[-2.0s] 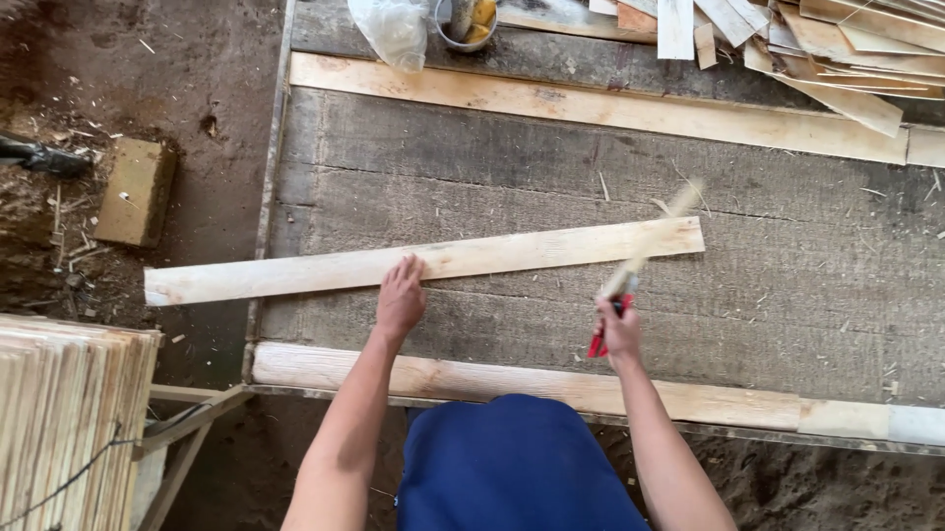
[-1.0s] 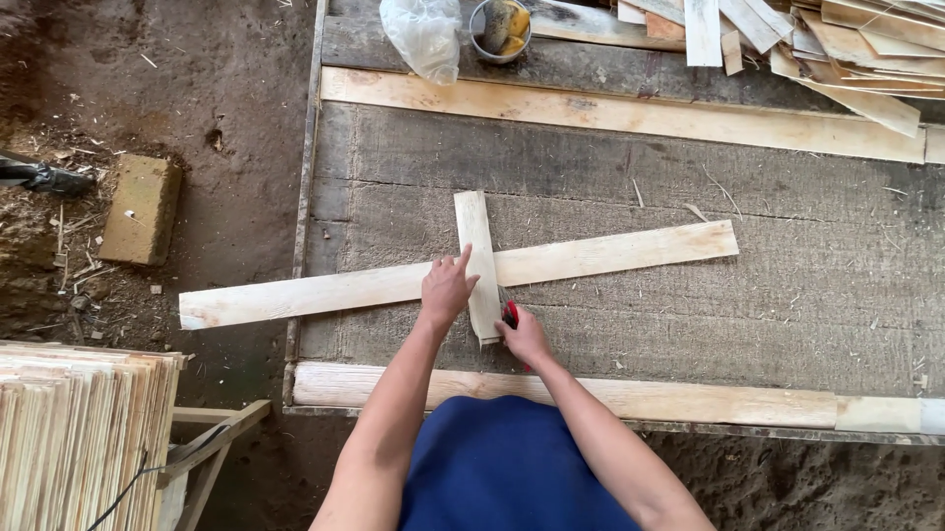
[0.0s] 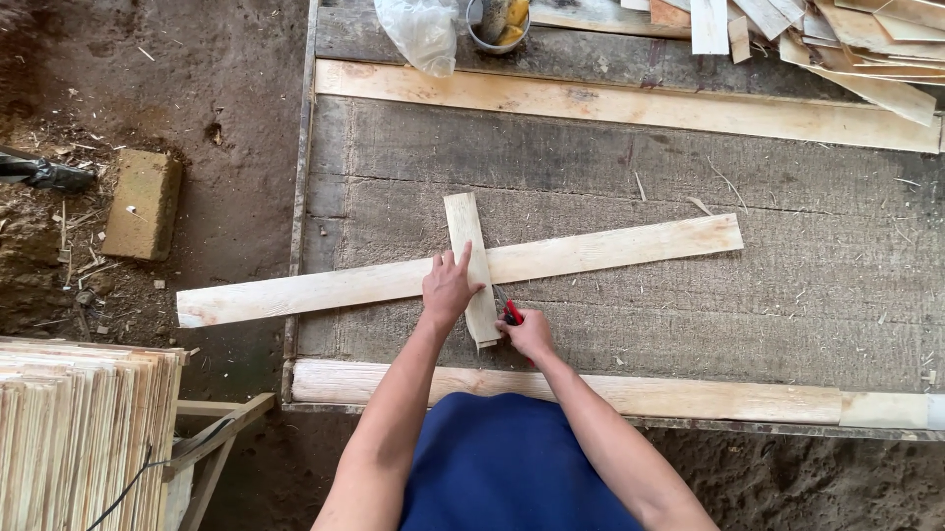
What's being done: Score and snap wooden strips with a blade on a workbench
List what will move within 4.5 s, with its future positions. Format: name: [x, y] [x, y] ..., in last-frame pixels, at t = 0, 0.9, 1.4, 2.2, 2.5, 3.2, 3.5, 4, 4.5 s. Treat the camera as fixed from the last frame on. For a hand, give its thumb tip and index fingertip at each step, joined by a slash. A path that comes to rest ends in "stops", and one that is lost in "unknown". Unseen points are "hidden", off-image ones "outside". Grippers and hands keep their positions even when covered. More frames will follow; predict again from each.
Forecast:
red utility knife: [512, 314] [514, 316] [514, 316] [515, 318] [514, 316] [517, 316] [516, 314] [512, 296] [498, 277]
right hand: [497, 325]/[500, 321] [499, 328]/[500, 324] [498, 328]/[498, 324] [497, 328]/[499, 323] [497, 329]/[498, 324] [498, 329]/[501, 322] [499, 327]/[500, 322] [504, 291]/[508, 296] [486, 281]/[495, 281]

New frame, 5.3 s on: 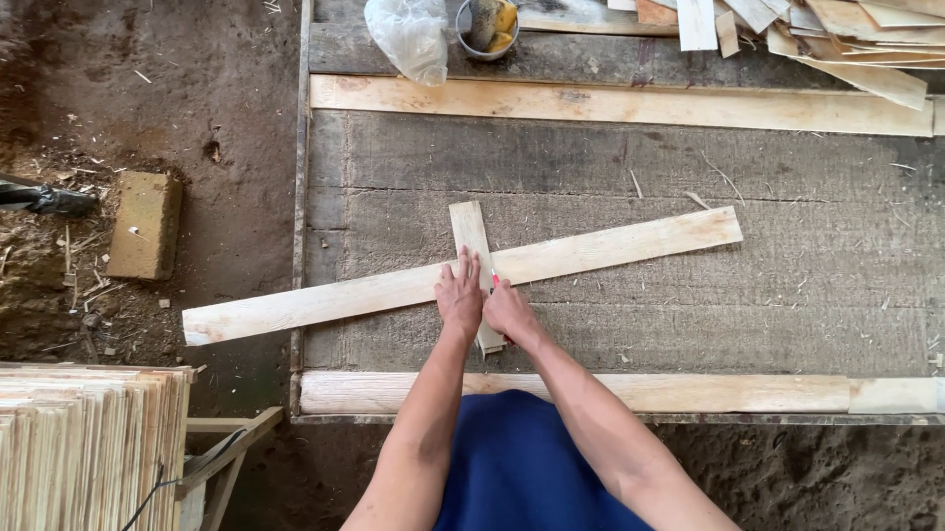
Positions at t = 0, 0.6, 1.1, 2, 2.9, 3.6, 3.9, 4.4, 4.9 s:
red utility knife: [499, 288] [508, 321] [500, 277] [497, 279] [494, 274] [498, 286] [500, 296] [504, 310] [514, 309]
right hand: [488, 295]/[500, 294] [496, 323]/[510, 327] [488, 285]/[497, 293] [487, 278]/[495, 289] [481, 281]/[492, 294] [483, 288]/[492, 300] [491, 298]/[501, 309] [486, 317]/[501, 326] [500, 309]/[509, 316]

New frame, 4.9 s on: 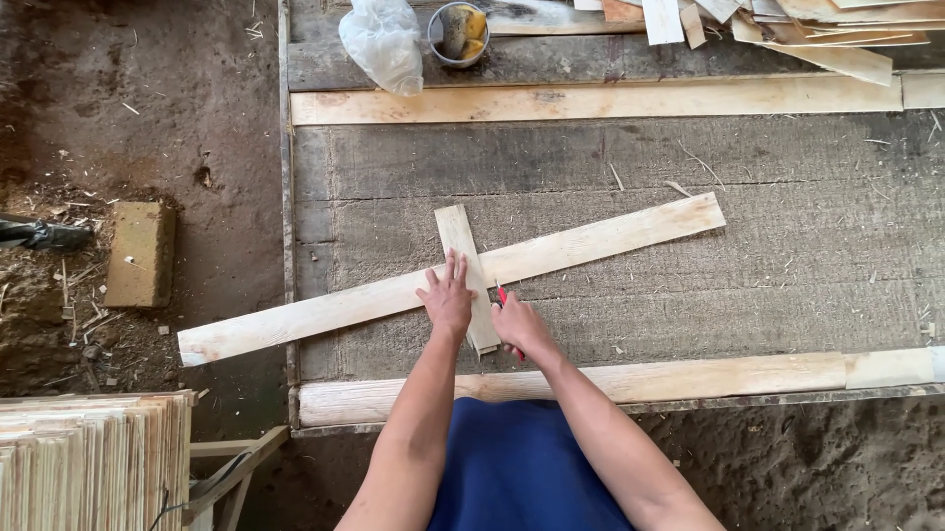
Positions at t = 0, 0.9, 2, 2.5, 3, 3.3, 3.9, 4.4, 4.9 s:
red utility knife: [506, 310] [491, 284] [489, 293] [497, 315] [509, 308] [500, 290] [491, 281] [490, 282] [492, 299]
right hand: [493, 310]/[502, 317] [481, 279]/[491, 286] [476, 293]/[487, 300] [483, 322]/[495, 320] [497, 304]/[501, 329] [486, 291]/[493, 308] [476, 285]/[485, 298] [476, 286]/[485, 301] [478, 299]/[487, 320]

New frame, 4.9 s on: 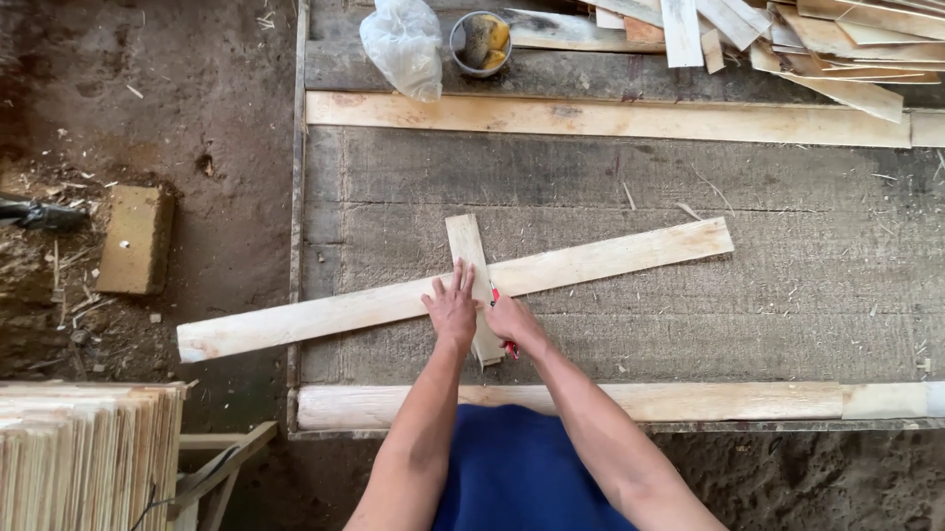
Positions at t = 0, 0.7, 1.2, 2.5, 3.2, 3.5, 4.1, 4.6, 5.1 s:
long pale wooden strip: [455, 289] [454, 290] [458, 291] [512, 306] [588, 303] [582, 294] [571, 294] [571, 295] [561, 298]
short wooden guide slat: [474, 289] [475, 288] [483, 269] [543, 192] stops
red utility knife: [499, 310] [516, 328] [520, 307] [592, 337] stops
left hand: [477, 304]/[471, 268] [485, 303]/[467, 262] [467, 307]/[453, 271] [528, 326]/[528, 289] [589, 322]/[604, 276] [595, 328]/[614, 270] [558, 293]/[568, 289] [561, 307]/[594, 276] [568, 321]/[592, 277]
right hand: [485, 310]/[493, 330] [501, 340]/[516, 332] [510, 336]/[522, 305] [585, 327]/[598, 278] [624, 314]/[616, 271] [623, 305]/[618, 261] [618, 289]/[622, 297] [628, 308]/[613, 272] [615, 315]/[604, 275]

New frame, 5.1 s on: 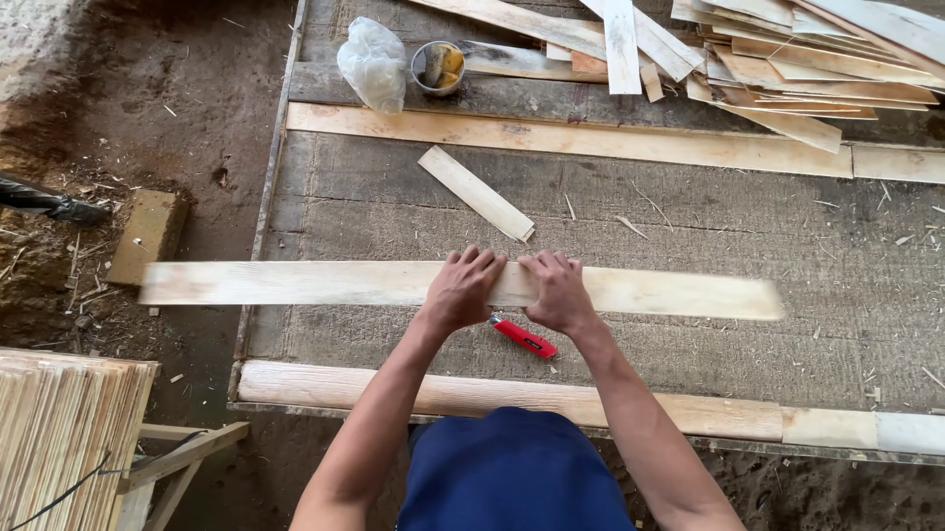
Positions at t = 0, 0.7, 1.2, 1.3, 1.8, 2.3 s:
long pale wooden strip: [475, 283] [479, 284] [488, 264] [485, 265] [303, 292] [352, 317]
medium pale wooden strip piece: hidden hidden hidden hidden [676, 294] [634, 285]
left hand: [479, 305]/[502, 264] [481, 305]/[505, 268] [487, 285]/[520, 233] [485, 285]/[519, 235] [459, 302]/[476, 255] [476, 307]/[484, 263]
right hand: [527, 304]/[518, 266] [533, 306]/[520, 267] [527, 288]/[527, 242] [528, 288]/[528, 241] [548, 303]/[543, 257] [548, 298]/[536, 254]

